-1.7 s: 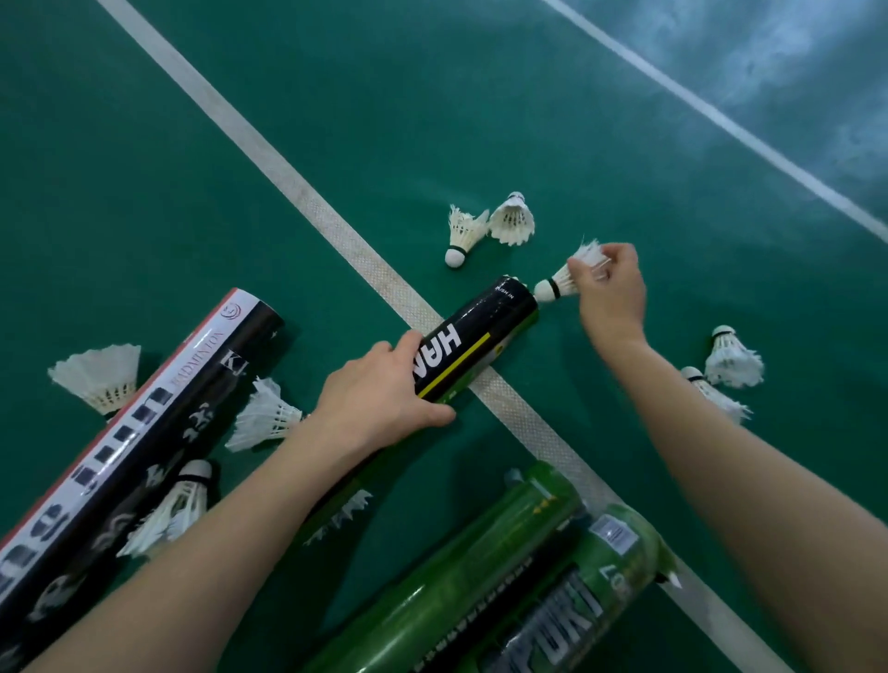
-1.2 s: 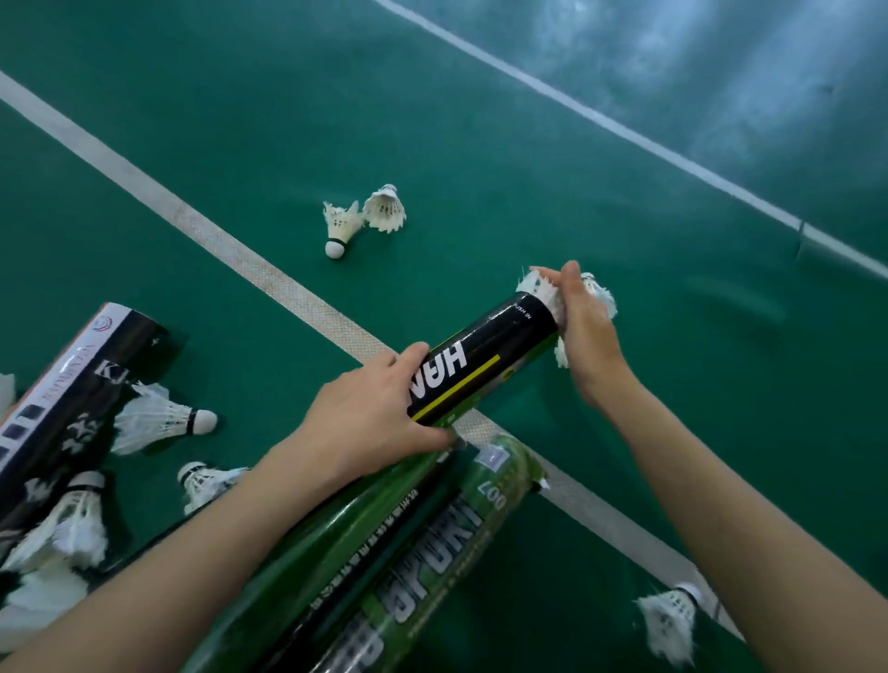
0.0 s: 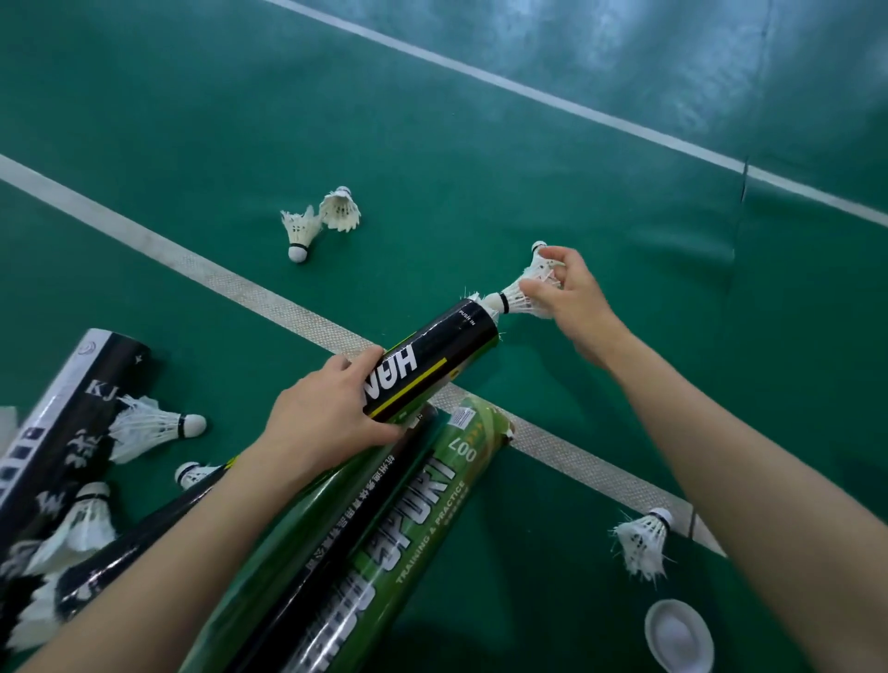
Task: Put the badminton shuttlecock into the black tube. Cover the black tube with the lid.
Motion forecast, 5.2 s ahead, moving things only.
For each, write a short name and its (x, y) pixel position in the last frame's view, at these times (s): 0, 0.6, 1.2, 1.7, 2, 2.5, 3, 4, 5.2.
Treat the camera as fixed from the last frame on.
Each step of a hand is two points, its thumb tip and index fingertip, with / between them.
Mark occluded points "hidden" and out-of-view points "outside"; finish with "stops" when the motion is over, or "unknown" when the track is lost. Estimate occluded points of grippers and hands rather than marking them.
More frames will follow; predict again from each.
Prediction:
black and green Hangyu tube: (284, 451) (297, 487) (357, 432) (455, 415) (533, 383) (649, 300) (715, 302) (685, 300) (663, 294)
white feather shuttlecock: (524, 296) (551, 334) (582, 304) (646, 266) (711, 143) (787, 34) (877, 67) (775, 76) (723, 77)
left hand: (409, 420)/(388, 338) (440, 461)/(423, 362) (480, 432)/(455, 329) (564, 418)/(530, 318) (627, 375)/(585, 282) (676, 318)/(629, 238) (812, 38)/(817, 81) (739, 65)/(807, 83) (691, 76)/(760, 65)
right hand: (519, 281)/(531, 258) (564, 285)/(525, 293) (553, 291)/(564, 306) (617, 261)/(643, 248) (675, 150)/(684, 153) (708, 99)/(743, 17) (827, 114)/outside (735, 185)/(788, 105) (675, 178)/(720, 109)

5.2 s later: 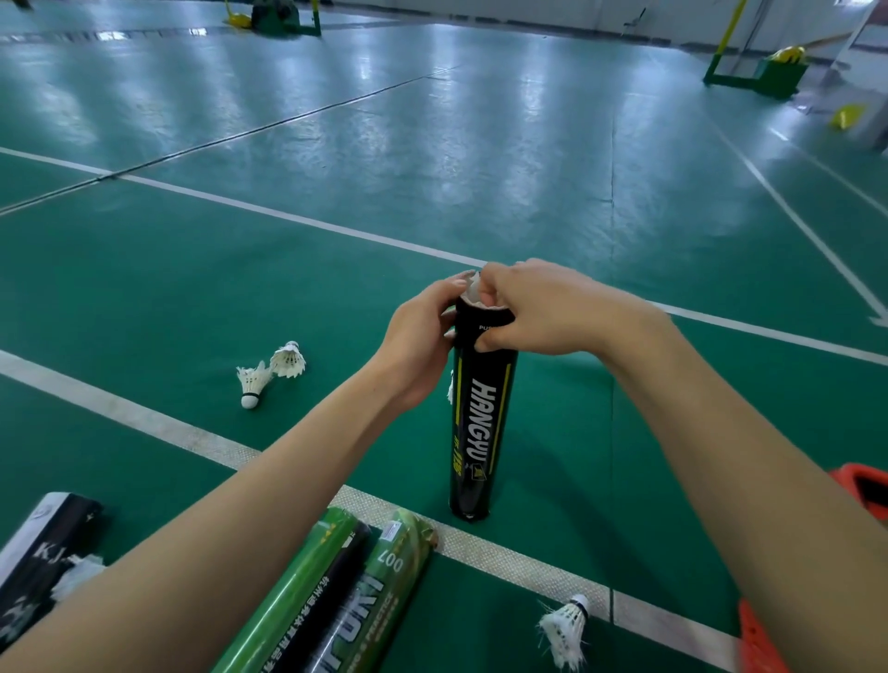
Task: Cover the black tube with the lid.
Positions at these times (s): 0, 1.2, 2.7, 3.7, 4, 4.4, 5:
black and green Hangyu tube: (480, 409) (418, 456) (278, 604) (237, 632) (219, 667) outside outside
white feather shuttlecock: (477, 290) (509, 238) (438, 408) (480, 482) (444, 578) hidden hidden
left hand: (464, 289)/(494, 283) (507, 342)/(494, 277) (421, 506)/(427, 403) (400, 531)/(422, 446) (416, 571)/(456, 472) (438, 642)/(494, 533) (439, 633)/(475, 511)
right hand: (470, 340)/(485, 303) (519, 244)/(521, 258) (438, 417)/(443, 427) (491, 467)/(489, 476) (464, 552)/(463, 548) outside/(549, 667) outside/(508, 627)

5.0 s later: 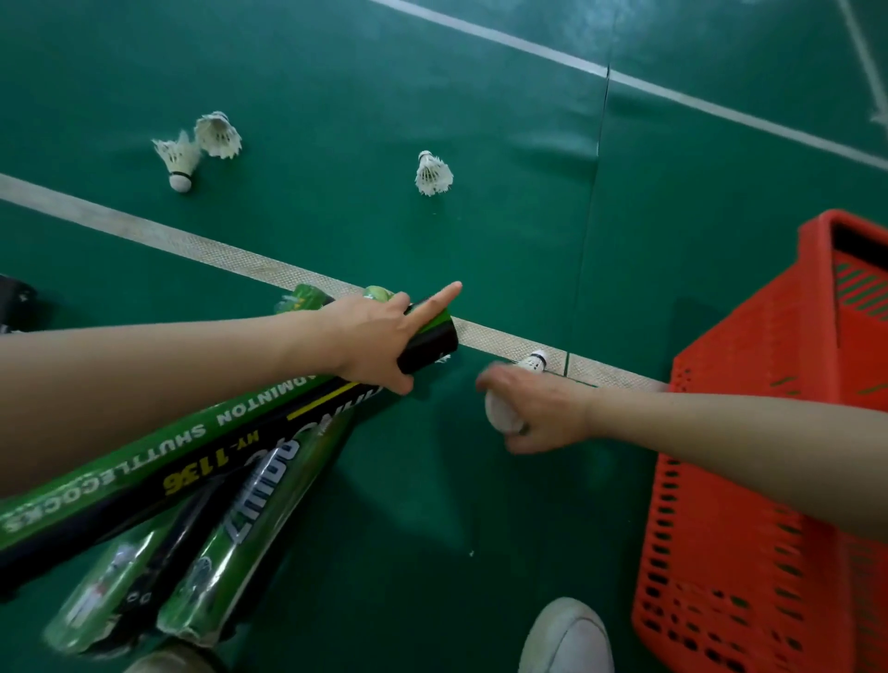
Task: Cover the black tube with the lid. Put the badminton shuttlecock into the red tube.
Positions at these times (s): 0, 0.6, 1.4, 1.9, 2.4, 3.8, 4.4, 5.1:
black and green Hangyu tube: (222, 444) (239, 400) (234, 385) (348, 337) (414, 385) (290, 300) stops
red, white and black tube: (14, 303) (14, 303) (14, 303) (14, 303) (14, 303) (14, 303) outside outside
white round plastic lid: (504, 409) (448, 252) hidden hidden hidden hidden hidden hidden
white feather shuttlecock: (533, 365) (533, 365) (533, 365) (533, 365) (533, 365) (279, 287) (191, 313) (226, 260)
left hand: (418, 377)/(452, 270) (425, 325)/(420, 245) (424, 321)/(415, 240) (463, 304)/(427, 272) (500, 332)/(443, 310) (244, 358)/(243, 328) outside (53, 324)/outside
right hand: (502, 426)/(480, 378) (437, 233)/(403, 232) (404, 217)/(387, 264) (481, 148)/(454, 195) (463, 211)/(469, 239) (263, 279)/(276, 275) (186, 299)/(196, 288) (227, 265)/(231, 251)

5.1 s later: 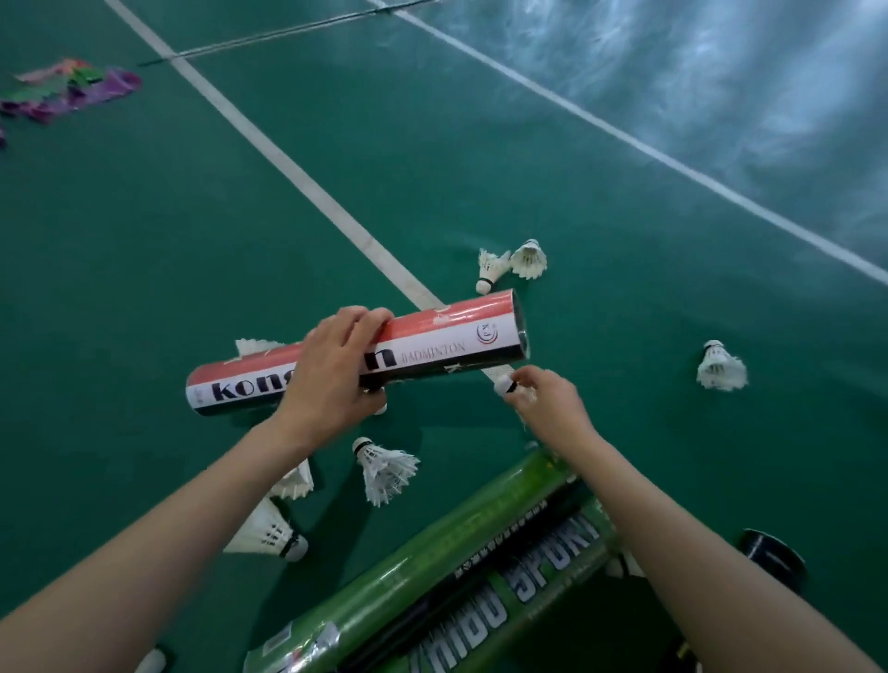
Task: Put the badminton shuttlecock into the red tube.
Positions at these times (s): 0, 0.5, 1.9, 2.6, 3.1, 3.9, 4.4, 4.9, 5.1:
red, white and black tube: (358, 354) (258, 425) (184, 430) (155, 441) (235, 416) (237, 410) (127, 445) (120, 451) (162, 437)
white feather shuttlecock: (360, 401) (360, 401) (360, 401) (367, 371) (449, 318) hidden hidden hidden hidden
white feather shuttlecock: (257, 347) (257, 347) (257, 347) (257, 347) (257, 347) (257, 347) (257, 347) (363, 364) (402, 346)
left hand: (380, 391)/(384, 319) (318, 418)/(319, 350) (257, 432)/(258, 363) (232, 442)/(226, 375) (299, 423)/(298, 352) (298, 425)/(297, 353) (214, 440)/(203, 371) (208, 446)/(207, 376) (242, 436)/(250, 365)
right hand: (507, 387)/(511, 373) (418, 425)/(426, 405) (370, 332)/(343, 344) (387, 391)/(383, 353) (451, 314)/(443, 323) (423, 307)/(425, 289) (334, 402)/(339, 369) (381, 369)/(386, 342) (419, 341)/(420, 317)

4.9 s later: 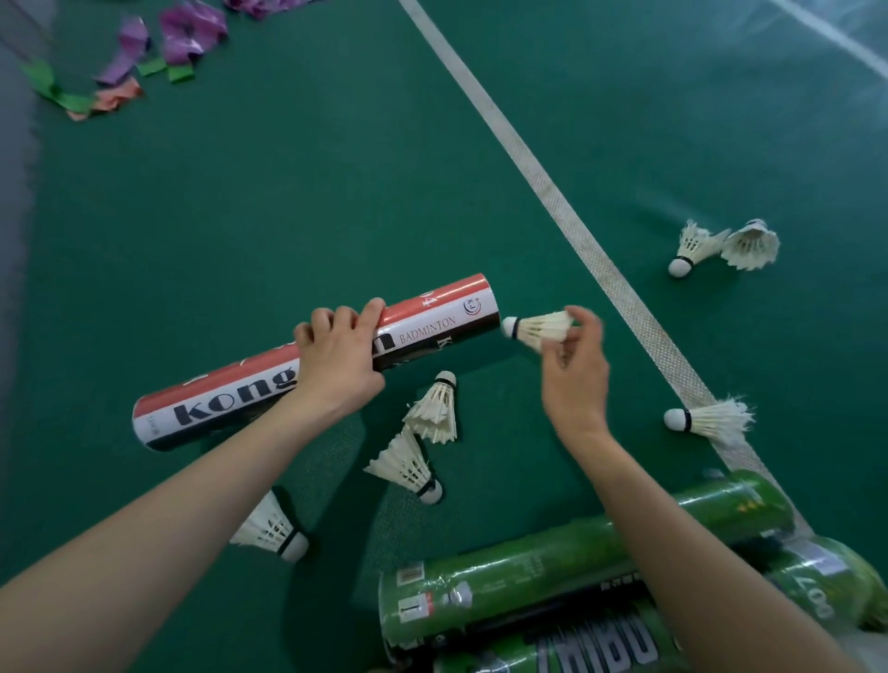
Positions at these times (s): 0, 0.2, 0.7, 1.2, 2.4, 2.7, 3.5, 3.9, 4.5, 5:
red, white and black tube: (319, 361) (351, 356) (418, 352) (316, 364) (481, 371) (473, 379) (362, 388) (411, 385) (399, 387) (267, 409)
white feather shuttlecock: (538, 329) (593, 320) hidden hidden hidden hidden hidden hidden hidden hidden
white feather shuttlecock: (436, 408) (436, 408) (436, 408) (437, 408) (720, 385) hidden hidden hidden hidden hidden
white feather shuttlecock: (405, 466) (405, 466) (405, 466) (405, 466) (405, 466) (405, 466) (562, 419) (633, 351) hidden hidden
left hand: (368, 369)/(380, 301) (400, 369)/(421, 300) (462, 373)/(489, 299) (368, 367)/(381, 302) (520, 397)/(559, 326) (511, 406)/(548, 336) (410, 396)/(434, 329) (455, 404)/(478, 329) (445, 406)/(467, 328) (319, 414)/(328, 339)
right hand: (554, 338)/(565, 309) (614, 319)/(622, 292) (622, 307)/(621, 280) (449, 377)/(470, 371) (743, 330)/(691, 322) (696, 337)/(637, 361) (572, 418)/(573, 400) (637, 340)/(638, 314) (623, 318)/(615, 300) (375, 456)/(374, 428)

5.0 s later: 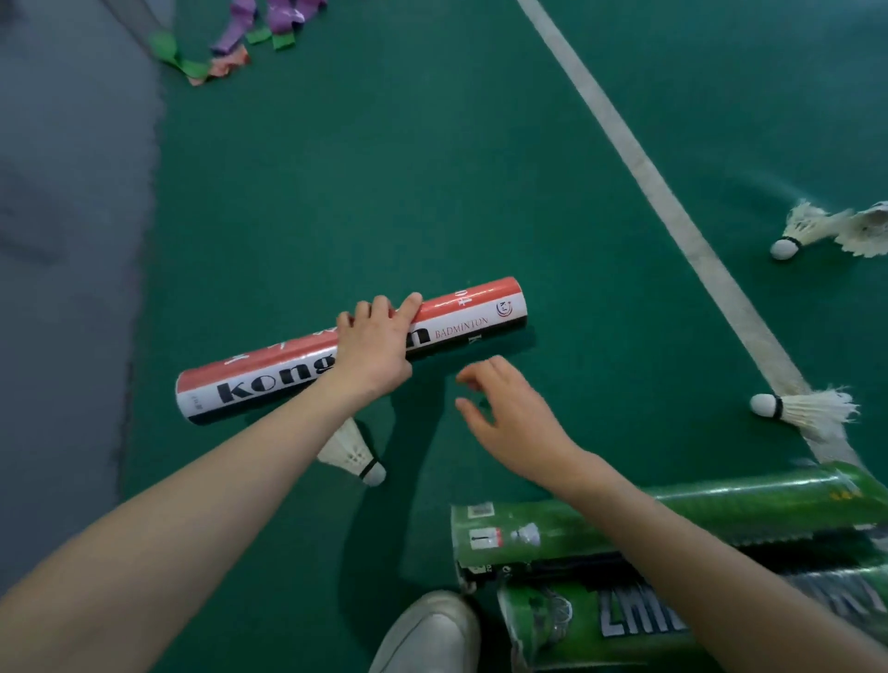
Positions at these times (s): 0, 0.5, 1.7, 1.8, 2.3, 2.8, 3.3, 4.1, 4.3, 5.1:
red, white and black tube: (354, 350) (287, 362) (591, 384) (575, 377) (531, 376) (587, 375) (741, 375) (747, 369) (720, 374) (709, 392)
white feather shuttlecock: (808, 409) (808, 409) (808, 409) (808, 409) (815, 412) outside outside hidden hidden hidden
white feather shuttlecock: (351, 452) (343, 463) outside (882, 376) hidden hidden hidden hidden hidden hidden
left hand: (399, 360)/(412, 291) (343, 369)/(349, 299) (646, 408)/(690, 331) (635, 402)/(681, 328) (600, 395)/(642, 327) (645, 397)/(690, 319) (818, 410)/outside (822, 410)/outside (787, 410)/(864, 346) (777, 431)/(845, 348)
right hand: (452, 400)/(452, 375) (360, 464)/(338, 425) outside outside/(870, 352) (821, 402)/(852, 381) outside outside outside outside outside

